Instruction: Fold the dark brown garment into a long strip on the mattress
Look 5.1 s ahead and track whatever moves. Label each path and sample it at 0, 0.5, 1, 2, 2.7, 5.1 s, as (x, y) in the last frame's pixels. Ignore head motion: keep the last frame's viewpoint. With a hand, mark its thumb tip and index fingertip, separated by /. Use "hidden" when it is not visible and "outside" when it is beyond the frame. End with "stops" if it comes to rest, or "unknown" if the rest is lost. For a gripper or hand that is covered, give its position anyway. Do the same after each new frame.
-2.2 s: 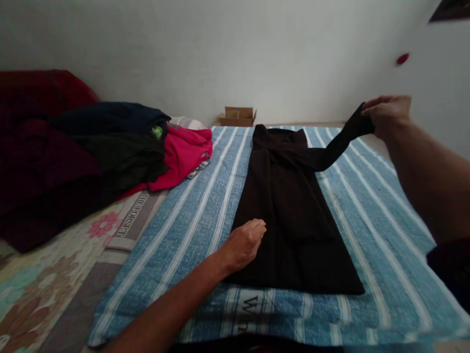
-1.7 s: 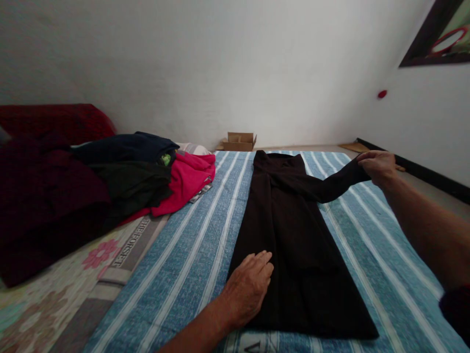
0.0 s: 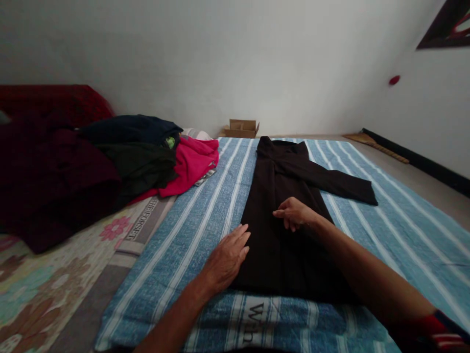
dark brown long-sleeved garment: (291, 204) (285, 203) (284, 199) (282, 192) (281, 182) (283, 183)
left hand: (245, 248)/(252, 234) (243, 251)/(253, 237) (243, 248)/(251, 234) (262, 180)/(264, 175) (263, 161)/(266, 158) (266, 165)/(266, 162)

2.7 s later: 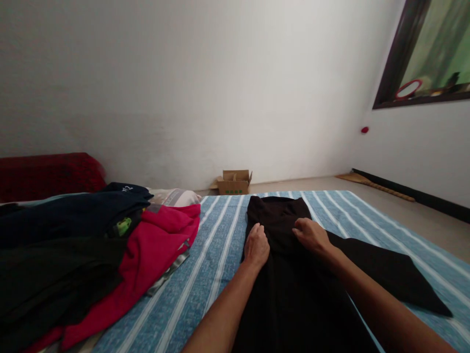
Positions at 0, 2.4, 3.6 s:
dark brown long-sleeved garment: (291, 270) (294, 266) (298, 263)
right hand: (295, 229)/(297, 230) (258, 198)/(258, 198) (263, 211)/(261, 214)

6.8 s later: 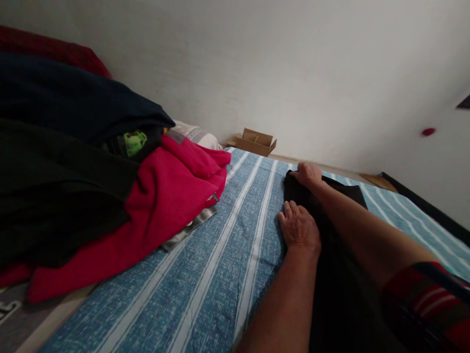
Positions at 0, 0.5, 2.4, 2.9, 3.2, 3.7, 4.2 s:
dark brown long-sleeved garment: (342, 270) (337, 268) hidden (321, 247) (317, 247) (315, 247) (336, 249)
right hand: (292, 173)/(296, 172) (294, 173)/(296, 175) (312, 214)/(309, 210) (311, 214)/(309, 215) (312, 214)/(309, 216) (311, 214)/(309, 216) (346, 202)/(337, 204)

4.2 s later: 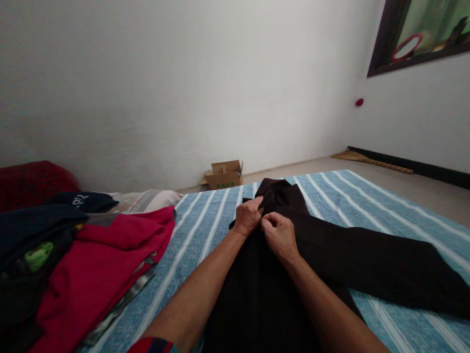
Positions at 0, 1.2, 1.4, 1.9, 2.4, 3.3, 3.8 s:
left hand: (263, 207)/(266, 200) (270, 213)/(270, 205) (266, 209)/(269, 205) (262, 210)/(270, 206) (261, 199)/(262, 184) (260, 196)/(269, 189) (264, 197)/(264, 180)
right hand: (266, 220)/(261, 224) (273, 182)/(276, 182) (274, 180)/(271, 177) (287, 199)/(269, 197) (272, 178)/(267, 176) (282, 189)/(264, 189) (278, 177)/(264, 179)

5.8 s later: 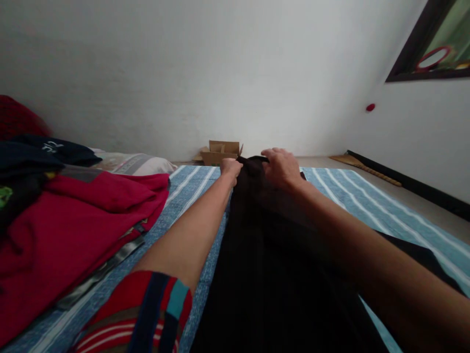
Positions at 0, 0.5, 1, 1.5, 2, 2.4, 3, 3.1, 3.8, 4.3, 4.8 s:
dark brown long-sleeved garment: (278, 251) (280, 254) (281, 259) (282, 260) (284, 264) (284, 264) (284, 264) (284, 264) (275, 264) (277, 270) (308, 321)
right hand: (263, 165)/(259, 160) (246, 206)/(250, 200) (286, 197)/(296, 202) (293, 201)/(295, 199) (237, 251)/(243, 233) (238, 250)/(243, 234) (237, 250)/(242, 235) (246, 238)/(249, 230) (388, 239)/(401, 241) (410, 250)/(414, 248) outside

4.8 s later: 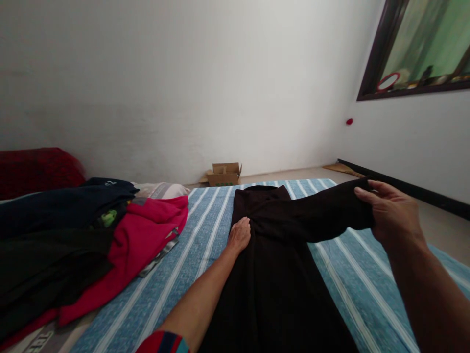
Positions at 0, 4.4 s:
dark brown long-sleeved garment: (273, 261) (267, 249)
left hand: (248, 226)/(250, 220) (255, 217)/(263, 217)

